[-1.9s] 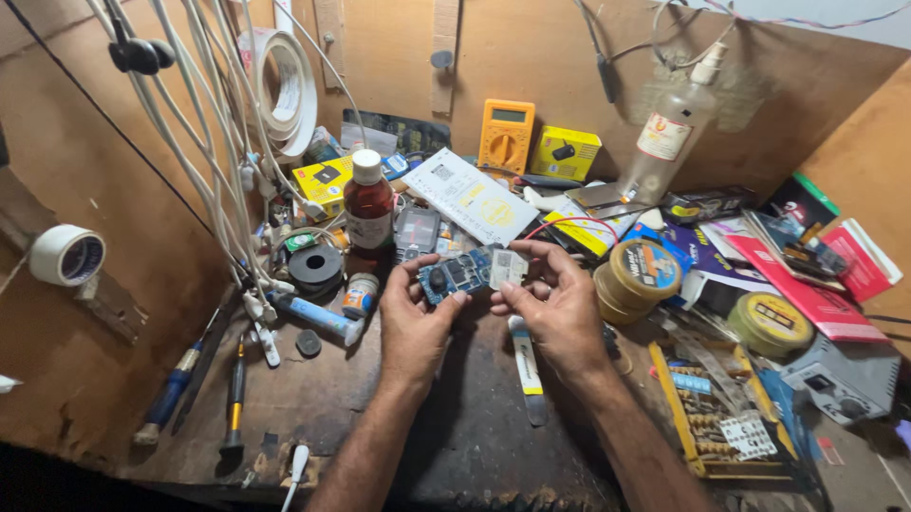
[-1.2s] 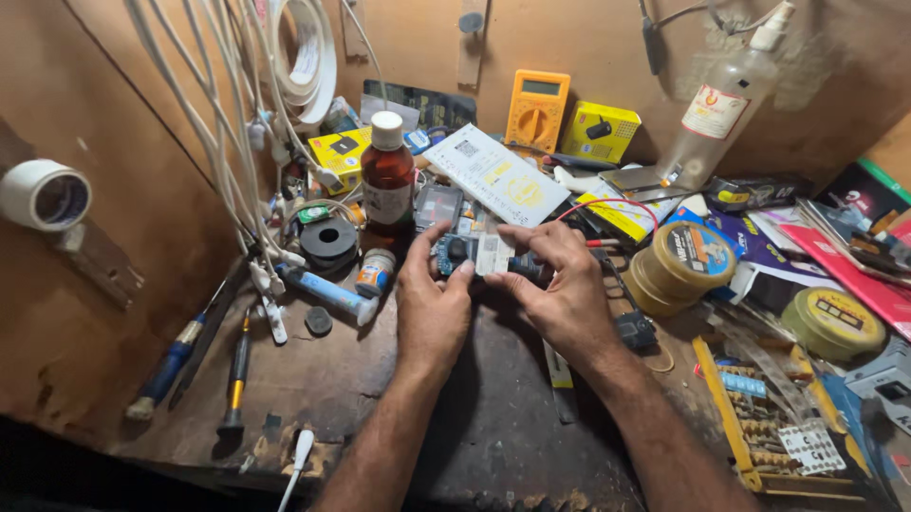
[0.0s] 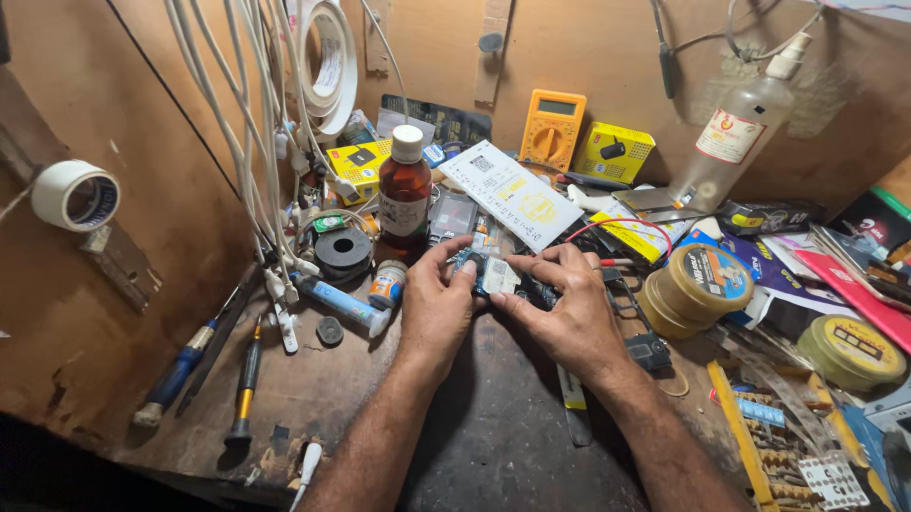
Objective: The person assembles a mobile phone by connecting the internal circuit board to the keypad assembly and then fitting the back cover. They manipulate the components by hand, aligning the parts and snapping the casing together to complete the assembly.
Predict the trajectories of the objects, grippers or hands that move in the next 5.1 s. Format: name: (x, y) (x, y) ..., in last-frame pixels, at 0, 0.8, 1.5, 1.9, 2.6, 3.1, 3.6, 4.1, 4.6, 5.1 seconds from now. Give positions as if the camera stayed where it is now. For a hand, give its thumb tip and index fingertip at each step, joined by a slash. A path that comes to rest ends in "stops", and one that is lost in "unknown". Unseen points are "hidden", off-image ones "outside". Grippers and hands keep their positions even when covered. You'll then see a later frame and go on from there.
blue phone circuit board with screen: (501, 280) (500, 283) (502, 277) (505, 276) (493, 271) (491, 268) (490, 263) (493, 277) stops
left hand: (473, 262)/(476, 241) (486, 280)/(466, 246) (484, 274)/(467, 240) (477, 249)/(479, 234) (473, 250)/(481, 246) (474, 246)/(483, 242) (466, 243)/(483, 242) (484, 265)/(471, 233) stops
right hand: (496, 303)/(509, 259) (509, 313)/(520, 258) (512, 311)/(528, 253) (528, 308)/(523, 264) (505, 295)/(503, 267) (498, 293)/(498, 261) (502, 282)/(507, 243) (516, 276)/(524, 274) stops

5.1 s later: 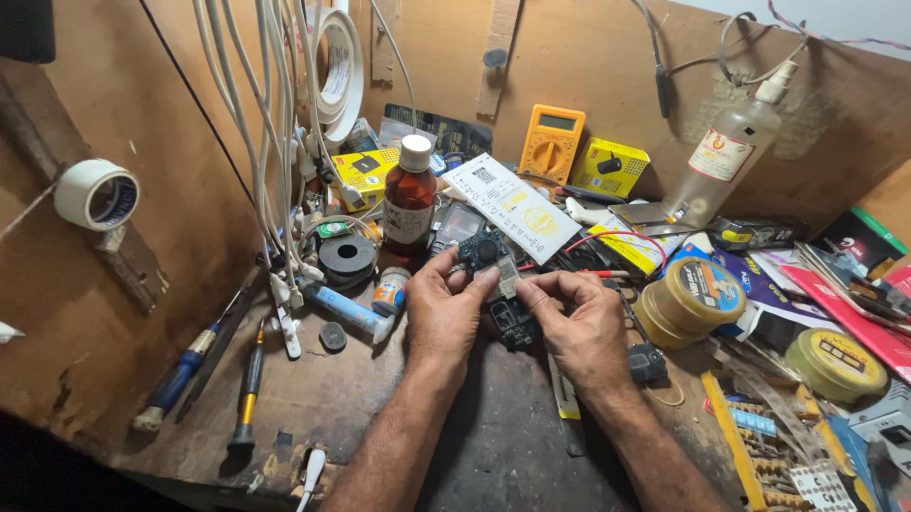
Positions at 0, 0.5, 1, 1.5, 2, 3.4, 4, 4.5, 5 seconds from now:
small grey SIM card: hidden (582, 352) (582, 352) (581, 350) hidden (521, 284) (498, 274) (505, 277) (506, 271)
left hand: (494, 271)/(487, 247) (481, 259)/(478, 246) (484, 269)/(465, 254) (480, 266)/(465, 253) (477, 265)/(469, 253) (481, 275)/(482, 253) stops
right hand: (521, 289)/(527, 285) (589, 262)/(589, 257) (575, 316)/(576, 303) (575, 363)/(587, 331) (577, 349)/(588, 332) (528, 293)/(526, 276) (507, 276)/(507, 266) (514, 282)/(512, 268) (510, 272)/(512, 263)

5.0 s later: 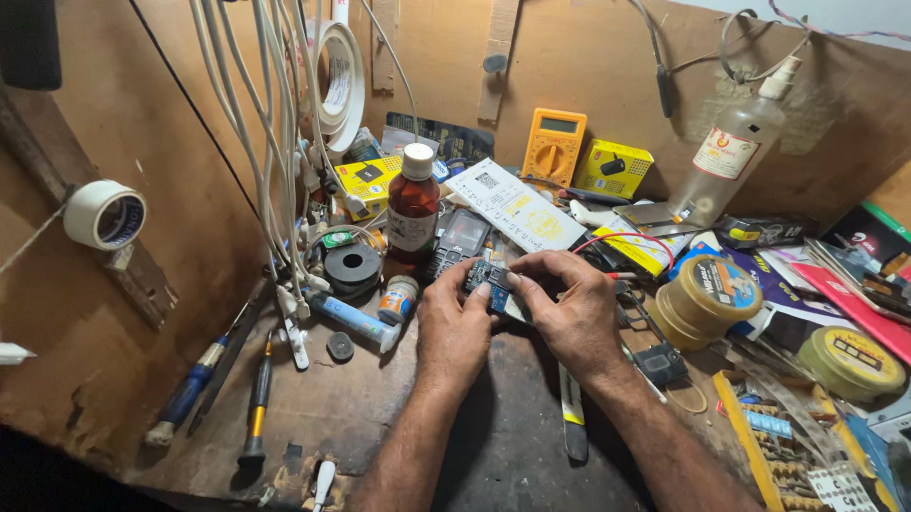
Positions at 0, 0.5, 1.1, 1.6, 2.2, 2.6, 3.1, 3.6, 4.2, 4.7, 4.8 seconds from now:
right hand: (515, 278)/(518, 269) (509, 276)/(513, 273) (507, 273)/(515, 273) (508, 268)/(508, 271) (505, 294)/(509, 273) (501, 288)/(499, 269) (526, 270)/(520, 267) (506, 297)/(513, 273) (503, 297)/(502, 265) (503, 297)/(503, 248) (508, 296)/(509, 242)

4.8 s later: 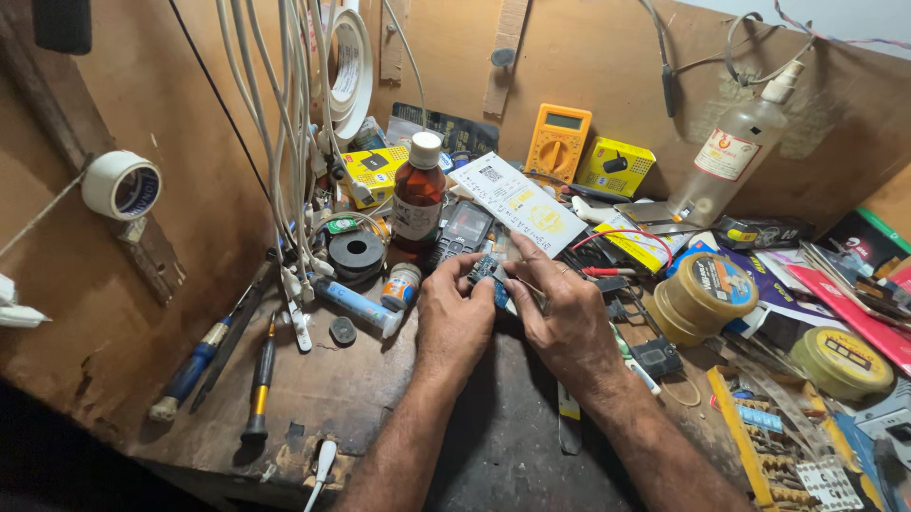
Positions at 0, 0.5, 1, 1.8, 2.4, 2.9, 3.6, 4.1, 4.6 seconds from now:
blue phone circuit board with screen: (501, 289) (504, 293) (515, 300) (524, 311) (521, 307) (516, 308) stops
right hand: (510, 285)/(514, 232) (512, 284)/(522, 235) (521, 276)/(519, 281) (521, 272)/(517, 278) (526, 286)/(519, 270) (520, 292)/(514, 274) stops

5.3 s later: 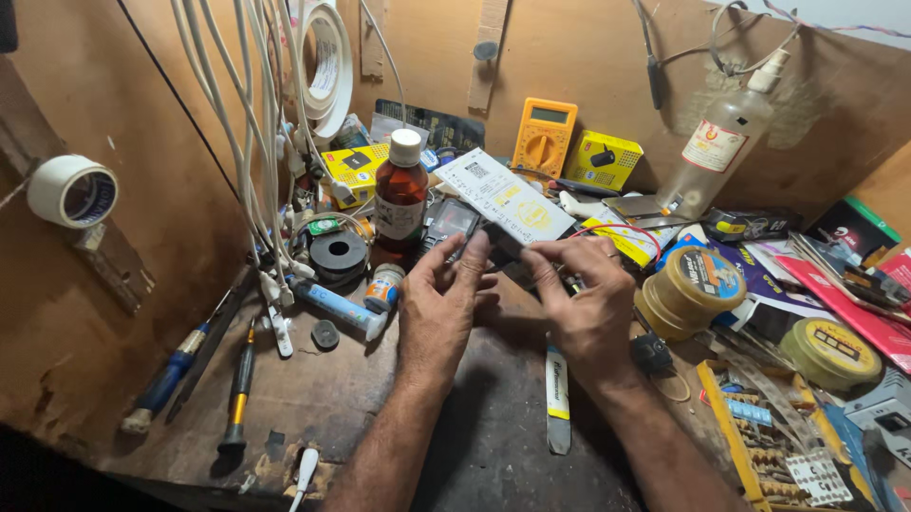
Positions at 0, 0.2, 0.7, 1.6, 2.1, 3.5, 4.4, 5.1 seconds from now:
blue phone circuit board with screen: (501, 247) (487, 268) (496, 254) (502, 266) (536, 259) (509, 285) (506, 285) (499, 275)
left hand: (479, 248)/(467, 239) (460, 241)/(484, 247) (463, 270)/(459, 237) (493, 275)/(490, 248) (511, 292)/(538, 267) (498, 290)/(493, 271) (496, 290)/(494, 272) (488, 277)/(489, 261)
right hand: (527, 255)/(533, 247) (511, 274)/(509, 259) (523, 260)/(546, 209) (562, 241)/(539, 250) (561, 243)/(537, 248) (530, 264)/(531, 240) (532, 263)/(532, 242) (553, 242)/(554, 233)

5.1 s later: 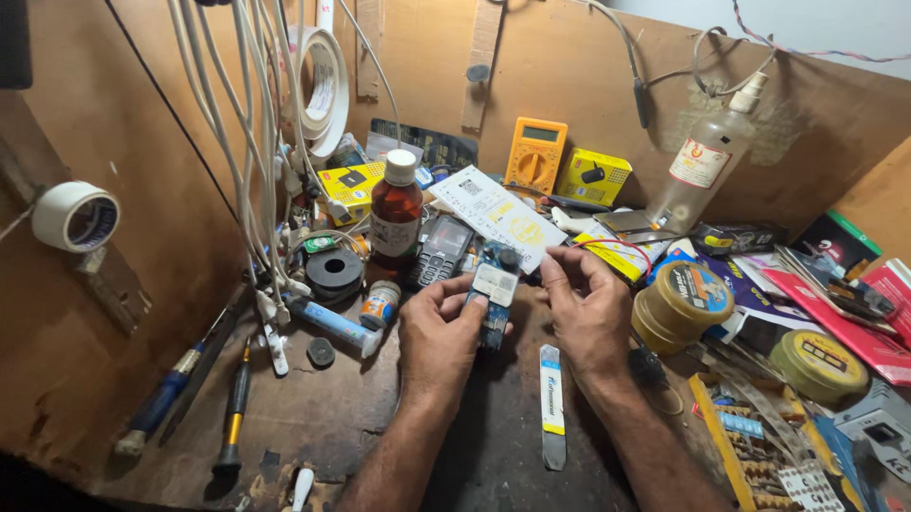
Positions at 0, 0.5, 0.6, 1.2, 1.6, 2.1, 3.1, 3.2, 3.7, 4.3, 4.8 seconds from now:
blue phone circuit board with screen: (492, 294) (507, 295) (505, 300) (503, 314) (505, 312) (504, 315) (506, 285) (508, 284) (615, 229) (554, 254) (541, 269)
small grey SIM card: hidden (500, 316) (498, 321) (497, 334) (498, 334) (498, 337) hidden hidden hidden hidden hidden
left hand: (482, 297)/(483, 280) (491, 288)/(474, 272) (480, 271)/(467, 262) (498, 262)/(492, 258) (488, 255)/(494, 267) (491, 263)/(489, 262) (493, 259)/(471, 248) (494, 260)/(474, 247) (495, 253)/(485, 260) (394, 234)/(400, 240) (460, 246)/(447, 232)
right hand: (545, 262)/(546, 252) (522, 275)/(514, 284) (519, 279)/(515, 293) (512, 287)/(512, 299) (514, 288)/(512, 297) (514, 291)/(511, 299) (496, 311)/(515, 274) (499, 309)/(516, 273) (601, 238)/(607, 229) (532, 266)/(565, 246) (521, 282)/(554, 259)

